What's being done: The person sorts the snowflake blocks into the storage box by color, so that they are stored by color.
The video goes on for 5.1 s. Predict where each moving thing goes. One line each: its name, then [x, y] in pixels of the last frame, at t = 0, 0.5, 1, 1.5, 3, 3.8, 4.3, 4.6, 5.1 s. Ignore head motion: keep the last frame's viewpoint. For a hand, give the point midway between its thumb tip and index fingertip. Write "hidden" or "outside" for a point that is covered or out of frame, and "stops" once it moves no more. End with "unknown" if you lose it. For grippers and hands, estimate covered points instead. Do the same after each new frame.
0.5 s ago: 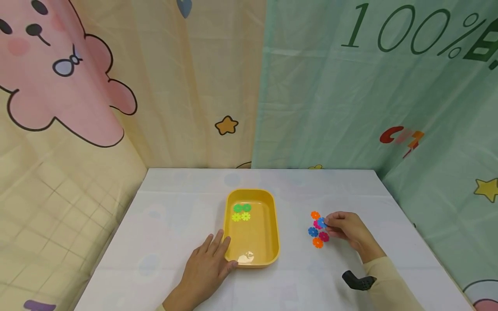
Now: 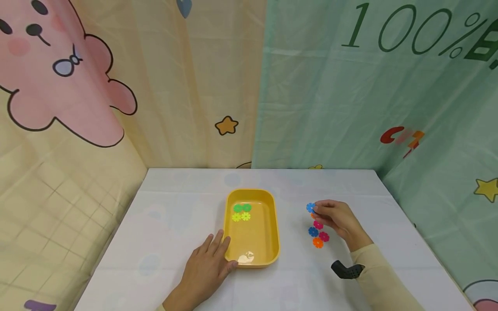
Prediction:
blue snowflake block: [310, 207] [294, 199] [280, 198] [264, 200] [236, 223] stops
right hand: [313, 206] [297, 198] [283, 197] [264, 199] [237, 223] [237, 224] [238, 226] [243, 218] [288, 203]

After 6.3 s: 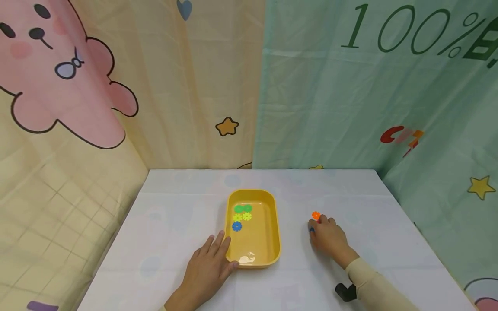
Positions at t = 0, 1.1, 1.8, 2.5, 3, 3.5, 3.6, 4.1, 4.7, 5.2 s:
blue snowflake block: [312, 231] [313, 233] [308, 235] [304, 233] [297, 221] [281, 214] [277, 213] [260, 208] [249, 213] [249, 221]
right hand: [311, 231] [315, 238] [310, 240] [303, 232] [297, 218] [281, 212] [277, 211] [260, 205] [247, 212] [248, 220]

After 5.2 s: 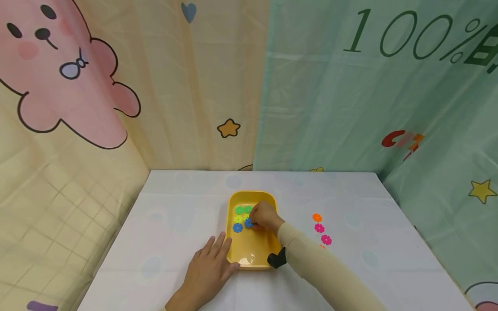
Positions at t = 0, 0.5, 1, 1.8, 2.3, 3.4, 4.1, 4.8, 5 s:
orange snowflake block: [317, 218] [317, 218] [317, 218] [317, 218] [317, 218] [316, 216] [313, 218] [299, 203] [294, 198]
right hand: [248, 222] [251, 224] [251, 219] [281, 202] [307, 209] [316, 219] [315, 222] [301, 201] [296, 196]

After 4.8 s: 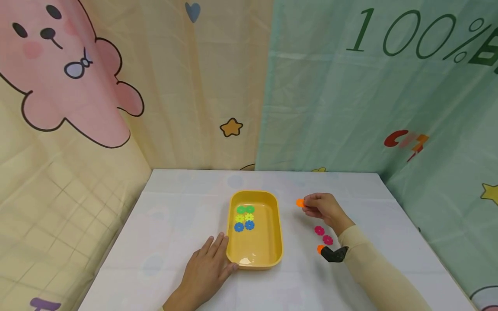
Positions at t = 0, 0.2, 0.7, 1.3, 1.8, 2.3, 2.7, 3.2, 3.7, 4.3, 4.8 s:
orange snowflake block: [300, 203] [296, 198] [277, 196] [249, 212] [241, 224] [240, 237] stops
right hand: [303, 201] [298, 196] [280, 195] [250, 210] [242, 221] [241, 235] [240, 235] [241, 232] [261, 212] [284, 212] [300, 219]

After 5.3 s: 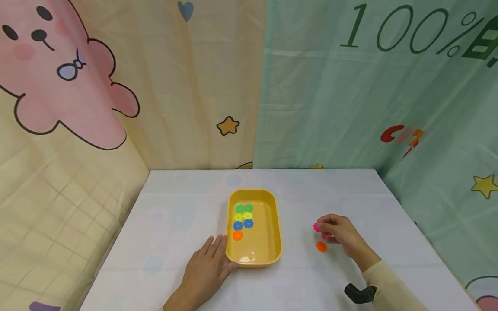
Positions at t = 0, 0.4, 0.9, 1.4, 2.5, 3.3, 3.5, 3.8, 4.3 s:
orange snowflake block: [321, 246] [321, 246] [321, 246] [321, 246] [319, 251] [307, 232] [305, 229] [298, 222] [285, 214]
right hand: [317, 225] [320, 238] [321, 244] [322, 249] [320, 250] [308, 230] [306, 227] [299, 220] [286, 212]

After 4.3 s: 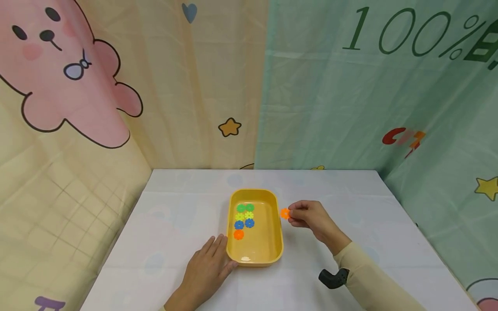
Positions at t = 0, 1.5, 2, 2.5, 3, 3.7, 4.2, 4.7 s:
orange snowflake block: [286, 213] [248, 226] [247, 231] stops
left hand: [229, 251] [227, 254] [222, 259] [217, 261] [216, 260] [212, 258] [208, 258] [204, 256]
right hand: [287, 212] [248, 225] [247, 230] [251, 232] [251, 232] [253, 223] [290, 213] [319, 219]

